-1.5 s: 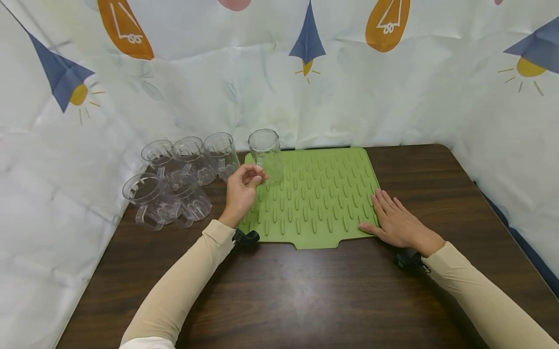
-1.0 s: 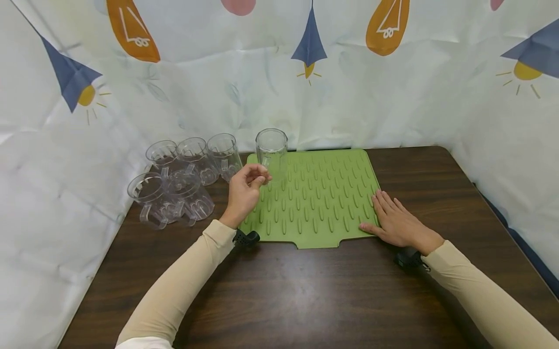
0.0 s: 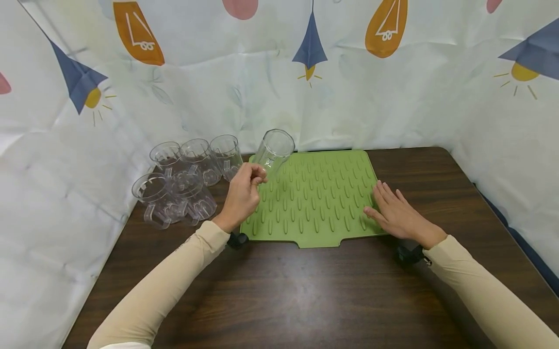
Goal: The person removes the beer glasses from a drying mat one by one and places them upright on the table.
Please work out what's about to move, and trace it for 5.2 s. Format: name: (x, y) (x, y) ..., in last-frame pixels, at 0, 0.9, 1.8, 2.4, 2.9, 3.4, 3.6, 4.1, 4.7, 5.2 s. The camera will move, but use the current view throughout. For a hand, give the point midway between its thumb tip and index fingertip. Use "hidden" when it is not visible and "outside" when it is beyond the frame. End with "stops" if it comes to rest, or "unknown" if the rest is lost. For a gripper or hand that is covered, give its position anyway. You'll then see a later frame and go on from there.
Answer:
clear beer mug with handle: (272, 156) (285, 172) (286, 173) (289, 179) (289, 182) (289, 182) (288, 183) (290, 182) (300, 176) (303, 169)
left hand: (253, 175) (262, 196) (273, 197) (277, 204) (279, 207) (282, 210) (281, 214) (286, 205) (259, 189) (256, 192)
right hand: (363, 200) (359, 187) (332, 169) (310, 173) (303, 181) (302, 182) (302, 182) (304, 180) (313, 173) (317, 169)

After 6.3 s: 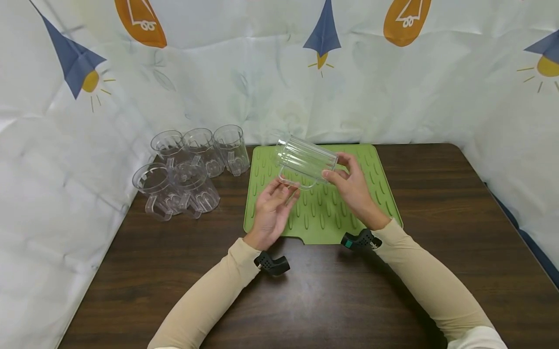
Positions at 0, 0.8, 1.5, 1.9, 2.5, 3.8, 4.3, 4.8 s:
clear beer mug with handle: (307, 160) (304, 160) (301, 159) (300, 157) (298, 156) (271, 160) (260, 165) (247, 172)
left hand: (278, 184) (280, 181) (277, 178) (275, 175) (271, 174) (246, 182) (237, 188) (226, 195)
right hand: (321, 162) (319, 163) (319, 159) (327, 154) (344, 159) (365, 182) (361, 195) unknown

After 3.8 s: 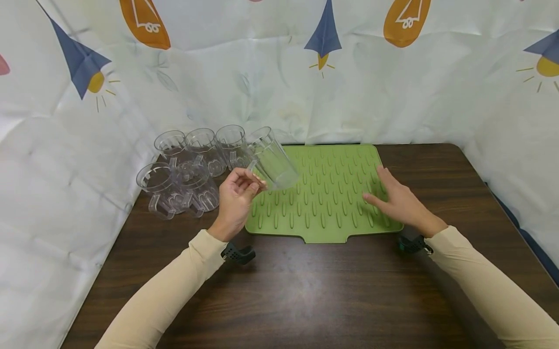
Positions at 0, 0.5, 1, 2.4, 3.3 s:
clear beer mug with handle: (273, 159) (261, 164) (249, 172) (227, 183) (227, 183)
left hand: (248, 181) (239, 187) (228, 194) (209, 207) (212, 210)
right hand: (365, 181) (362, 194) unknown

